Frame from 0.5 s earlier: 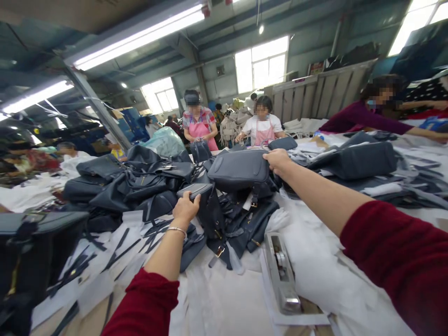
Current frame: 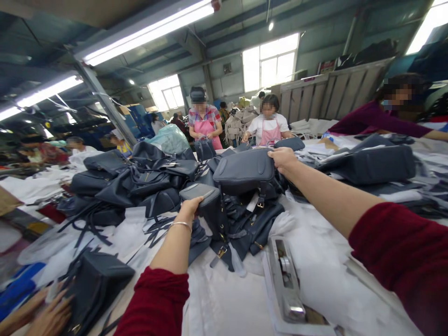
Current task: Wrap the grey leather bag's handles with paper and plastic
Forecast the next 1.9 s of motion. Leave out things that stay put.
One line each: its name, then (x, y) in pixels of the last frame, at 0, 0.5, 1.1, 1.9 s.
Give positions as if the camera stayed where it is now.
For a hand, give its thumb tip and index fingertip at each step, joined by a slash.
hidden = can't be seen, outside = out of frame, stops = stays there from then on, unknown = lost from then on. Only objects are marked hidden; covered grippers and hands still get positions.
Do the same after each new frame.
dark grey leather bag with wrapped handles: (206, 206) (207, 235) outside outside
dark grey leather bag: (233, 175) (219, 178) (190, 218) (190, 218)
left hand: (203, 202)/(200, 206) (208, 257)/(206, 242) outside (181, 334)/(183, 316)

